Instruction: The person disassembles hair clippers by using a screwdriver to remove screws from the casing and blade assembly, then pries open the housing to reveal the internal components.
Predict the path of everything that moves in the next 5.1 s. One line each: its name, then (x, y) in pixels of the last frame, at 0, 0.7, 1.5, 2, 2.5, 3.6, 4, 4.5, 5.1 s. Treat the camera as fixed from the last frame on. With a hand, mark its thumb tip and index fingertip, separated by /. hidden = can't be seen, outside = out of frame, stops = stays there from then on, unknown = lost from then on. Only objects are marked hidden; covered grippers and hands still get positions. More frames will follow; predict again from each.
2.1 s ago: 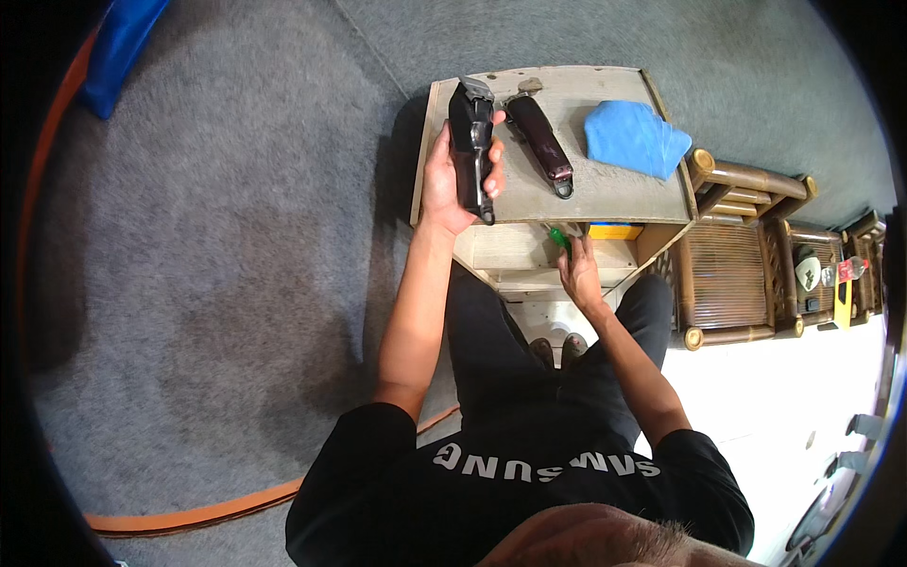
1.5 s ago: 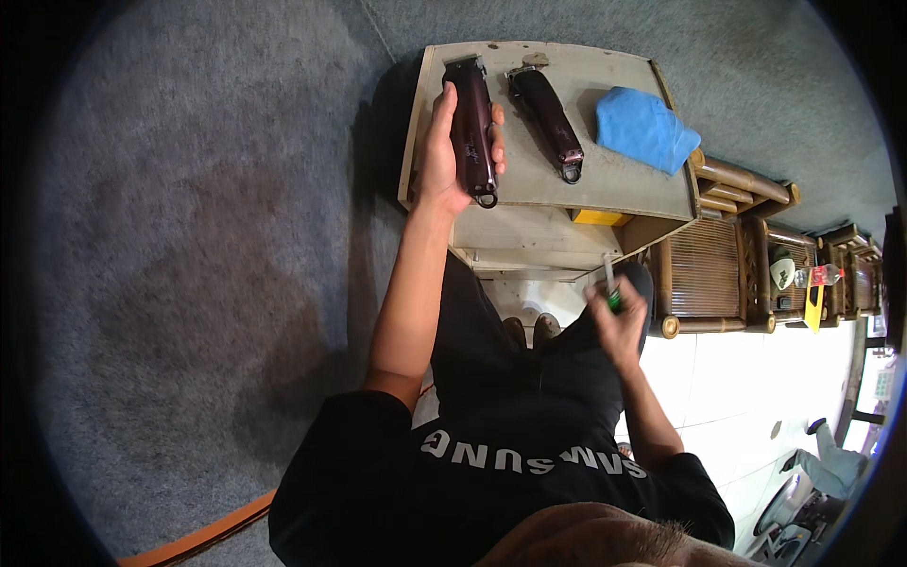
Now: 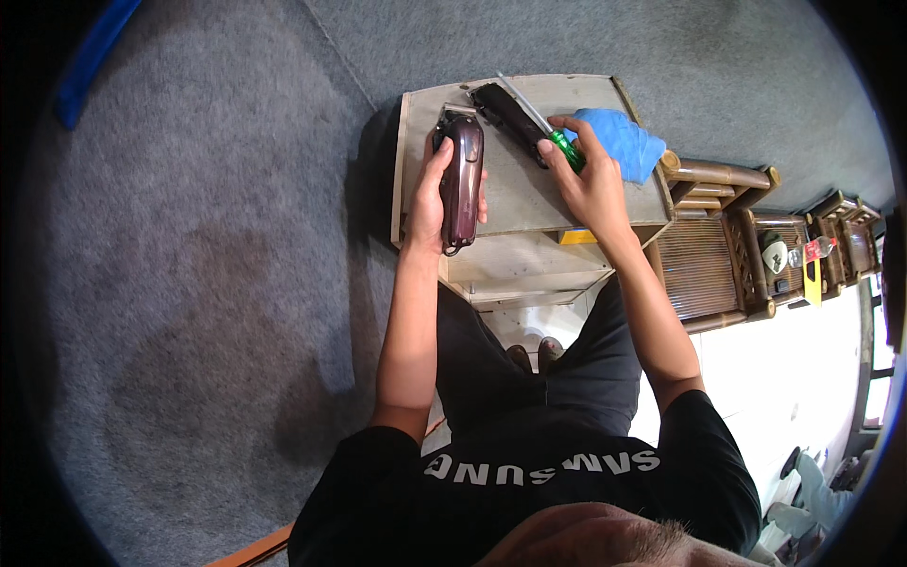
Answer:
maroon and black hair clipper: (459, 180) (489, 194) (448, 184) (450, 189) (468, 197) (452, 195) (473, 216) (458, 199) (445, 192)
green-handled screwdriver: (553, 135) (606, 211) (554, 150) (560, 154) (561, 153) (565, 168) (602, 225) (593, 206) (580, 189)
large metal clipper blade: (459, 109) (514, 133) (455, 116) (442, 124) (469, 144) (459, 132) (513, 174) (499, 151) (484, 150)
left hand: (443, 144)/(461, 145) (496, 174)/(502, 150) (415, 137)/(473, 141) (441, 141)/(471, 134) (513, 179)/(476, 150) (429, 137)/(475, 153) (485, 171)/(507, 169) (477, 142)/(484, 167) (458, 141)/(472, 169)
right hand: (540, 149)/(556, 130) (601, 225)/(595, 209) (554, 164)/(557, 154) (559, 165)/(561, 152) (559, 166)/(561, 153) (575, 177)/(554, 156) (605, 242)/(589, 214) (597, 224)/(581, 201) (594, 205)/(564, 184)

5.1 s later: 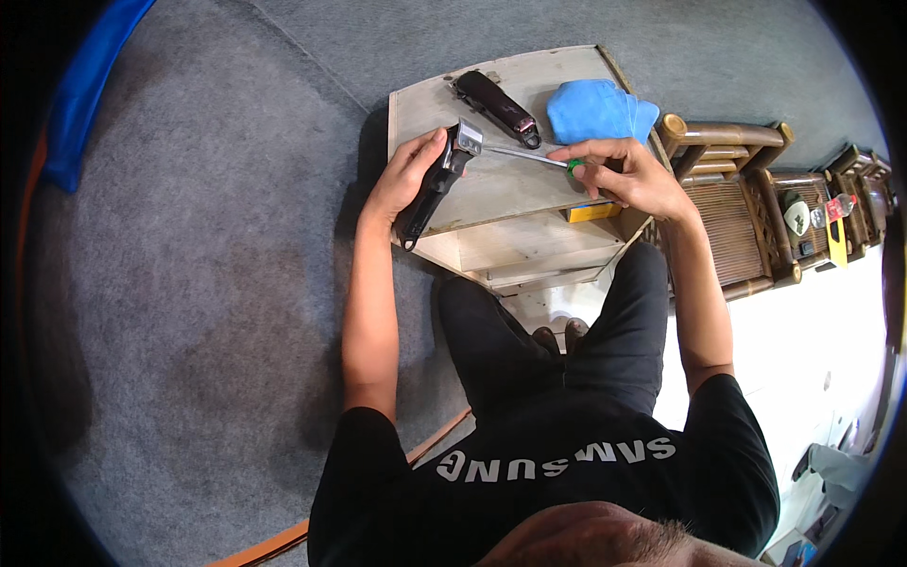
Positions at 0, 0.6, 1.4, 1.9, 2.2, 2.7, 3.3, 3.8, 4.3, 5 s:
green-handled screwdriver: (570, 164) (565, 170) (559, 167) (560, 171) (563, 168) (558, 153) (556, 155) (557, 162) (553, 161) (553, 154)
left hand: (441, 133)/(462, 157) (437, 139)/(462, 153) (455, 151)/(476, 144) (454, 150)/(475, 146) (453, 149)/(475, 148) (442, 136)/(472, 153) (456, 145)/(475, 158) stops
right hand: (586, 179)/(554, 161) (581, 184)/(550, 171) (563, 174)/(543, 168) (557, 184)/(540, 168) (560, 176)/(551, 162) (579, 150)/(577, 137) (567, 162)/(569, 131) (565, 165)/(578, 160) (572, 173)/(584, 151) (572, 175)/(575, 151)

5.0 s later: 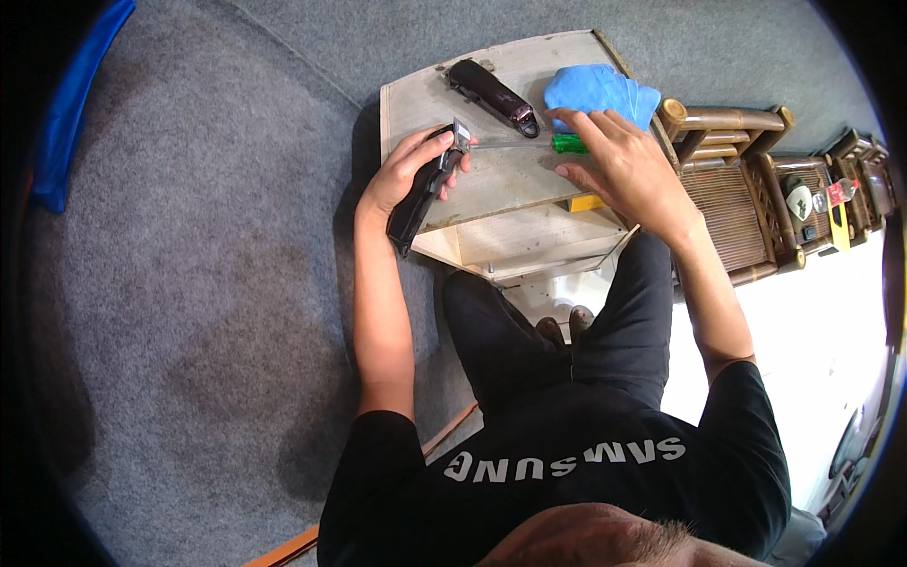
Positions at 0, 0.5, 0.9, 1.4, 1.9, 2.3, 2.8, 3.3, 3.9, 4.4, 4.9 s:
green-handled screwdriver: (553, 143) (553, 142) (549, 141) (554, 133) (545, 146) (544, 152) (546, 154) (547, 161) (546, 153) (547, 151) (547, 138)
large metal clipper blade: (462, 135) (461, 133) (459, 127) (447, 120) (444, 131) (453, 136) (453, 136) (462, 140) (465, 140) (466, 142) (461, 134)
left hand: (450, 136)/(475, 144) (450, 133)/(475, 143) (446, 125)/(471, 139) (434, 120)/(461, 132) (427, 128)/(458, 138) (441, 135)/(461, 148) (441, 135)/(466, 144) (456, 141)/(476, 150) (457, 139)/(473, 152) (457, 140)/(472, 153) (453, 131)/(480, 141)
right hand: (573, 165)/(576, 139) (571, 158)/(577, 133) (566, 158)/(568, 134) (568, 151)/(573, 130) (556, 164)/(559, 147) (555, 167)/(555, 151) (556, 170)/(556, 151) (555, 170)/(542, 168) (547, 162)/(534, 154) (552, 168)/(534, 149) (549, 149)/(537, 116)

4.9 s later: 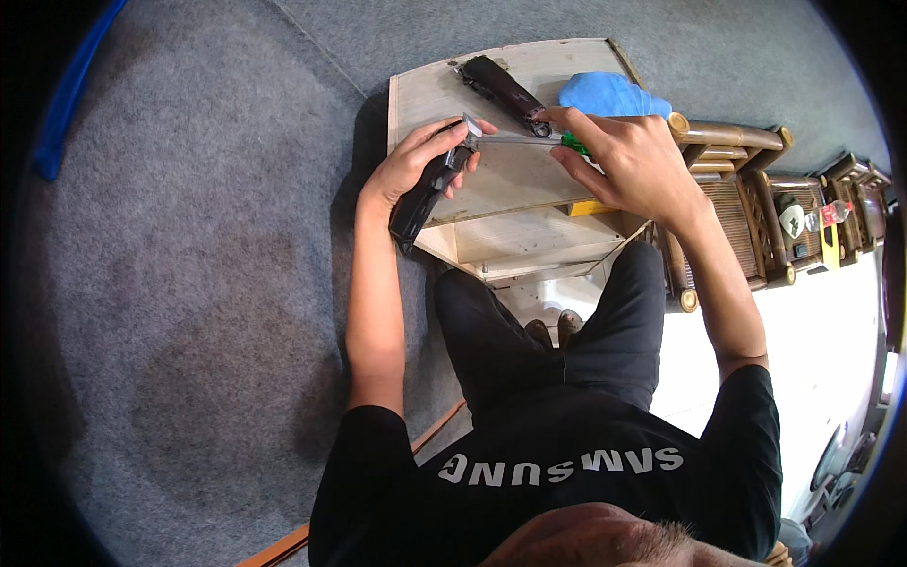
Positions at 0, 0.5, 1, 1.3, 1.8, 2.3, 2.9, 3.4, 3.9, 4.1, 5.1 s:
maroon and black hair clipper: (429, 186) (429, 189) (431, 185) (429, 186) (429, 187) (429, 187) (429, 186) (426, 179) (421, 165) stops
left hand: (466, 127)/(490, 139) (464, 130)/(487, 141) (474, 119)/(488, 142) (471, 118)/(487, 142) (468, 116)/(485, 140) (466, 117)/(483, 141) (465, 116)/(482, 140) (459, 108)/(475, 133) (465, 99)/(466, 129) stops
right hand: (563, 152)/(553, 118) (578, 151)/(559, 118) (565, 154)/(558, 133) (571, 159)/(560, 115) (578, 151)/(560, 105) (579, 155)/(560, 106) (581, 163)/(562, 110) (562, 164)/(563, 131) (559, 155)/(566, 133) stops

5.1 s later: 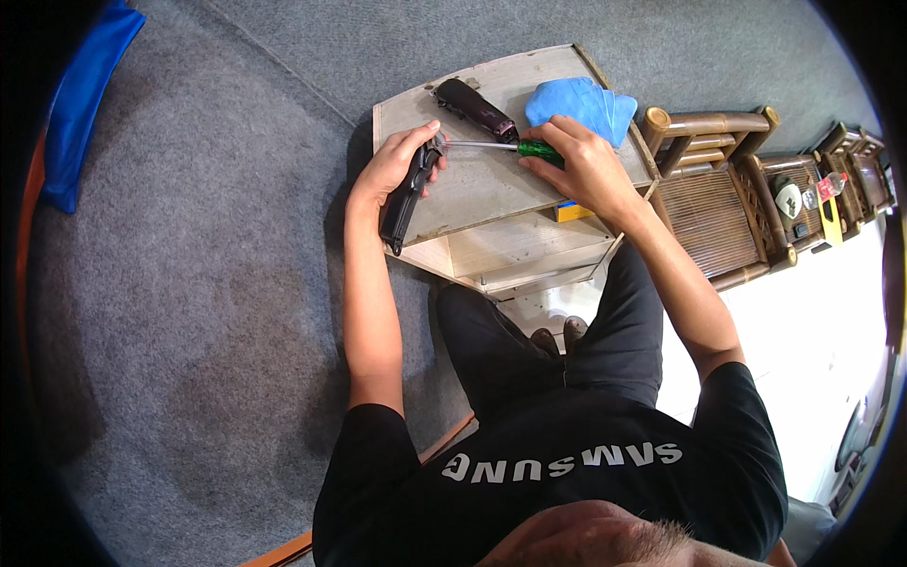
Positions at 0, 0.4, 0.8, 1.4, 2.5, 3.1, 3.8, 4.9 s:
maroon and black hair clipper: (410, 191) (411, 192) (411, 191) (411, 189) (431, 200) (450, 215) (450, 214) (430, 208)
green-handled screwdriver: (517, 146) (520, 147) (520, 147) (525, 149) (512, 133) (492, 149) (519, 125) (499, 133)
large metal clipper blade: (439, 142) (441, 142) (439, 142) (438, 138) (453, 141) (469, 144) (486, 128) (482, 150)
small metal cutter blade: hidden hidden hidden hidden hidden hidden (469, 150) (419, 144)
left hand: (436, 121)/(447, 145) (440, 122)/(448, 146) (439, 121)/(447, 146) (436, 119)/(445, 147) (442, 118)/(468, 145) (447, 129)/(476, 154) (456, 133)/(485, 159) (397, 142)/(439, 141)
right hand: (530, 163)/(533, 142) (532, 159)/(532, 139) (530, 162)/(534, 143) (534, 166)/(535, 146) (479, 155)/(483, 128) (474, 168)/(479, 145) (499, 134)/(508, 131) (487, 153)/(491, 133)

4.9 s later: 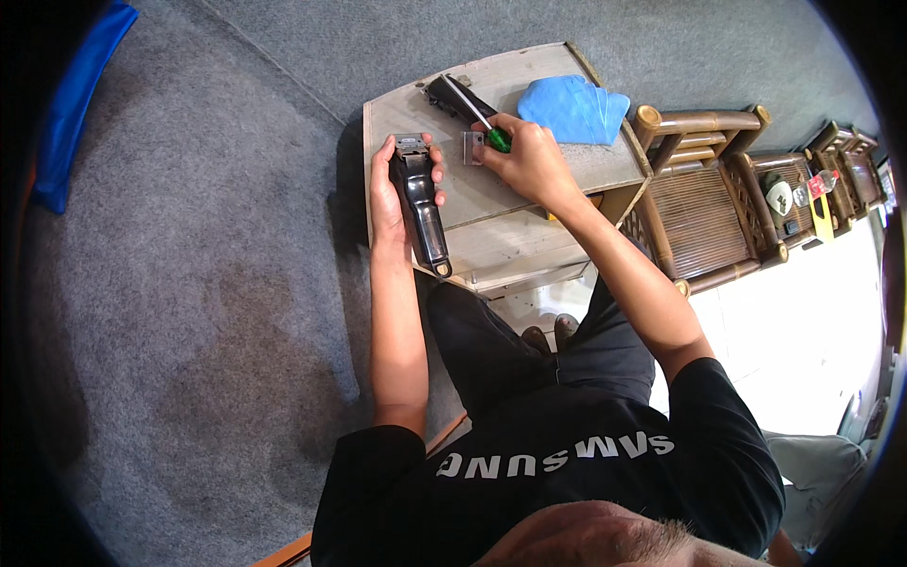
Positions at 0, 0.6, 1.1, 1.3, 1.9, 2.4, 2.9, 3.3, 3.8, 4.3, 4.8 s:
maroon and black hair clipper: (421, 206) (421, 204) (424, 206) (428, 210) (433, 217) (434, 217) (433, 219) (434, 219) (433, 214) stops
green-handled screwdriver: (490, 130) (481, 140) (495, 130) (483, 139) (478, 137) (477, 138) (481, 134) (499, 122) (525, 125) (519, 139) (515, 143)
small metal cutter blade: (410, 142) (409, 141) (413, 143) (425, 145) (437, 150) (441, 156) (441, 150) (454, 124) (486, 128) (493, 158) (488, 162)
left hand: (388, 139)/(429, 138) (386, 139)/(429, 138) (390, 138)/(433, 140) (402, 138)/(442, 145) (417, 141)/(456, 151) (422, 144)/(445, 148) (418, 143)/(445, 147) (415, 143)/(444, 147) (410, 140)/(443, 143) (403, 139)/(439, 151) (400, 140)/(435, 151)
right hand: (478, 151)/(482, 130) (480, 156)/(488, 149) (476, 144)/(481, 140) (458, 149)/(462, 143) (451, 153)/(454, 147) (449, 154)/(457, 161) (451, 150)/(458, 164) (464, 131)/(469, 141) (500, 130)/(517, 136) (506, 154)/(518, 144) (504, 161)/(514, 148)

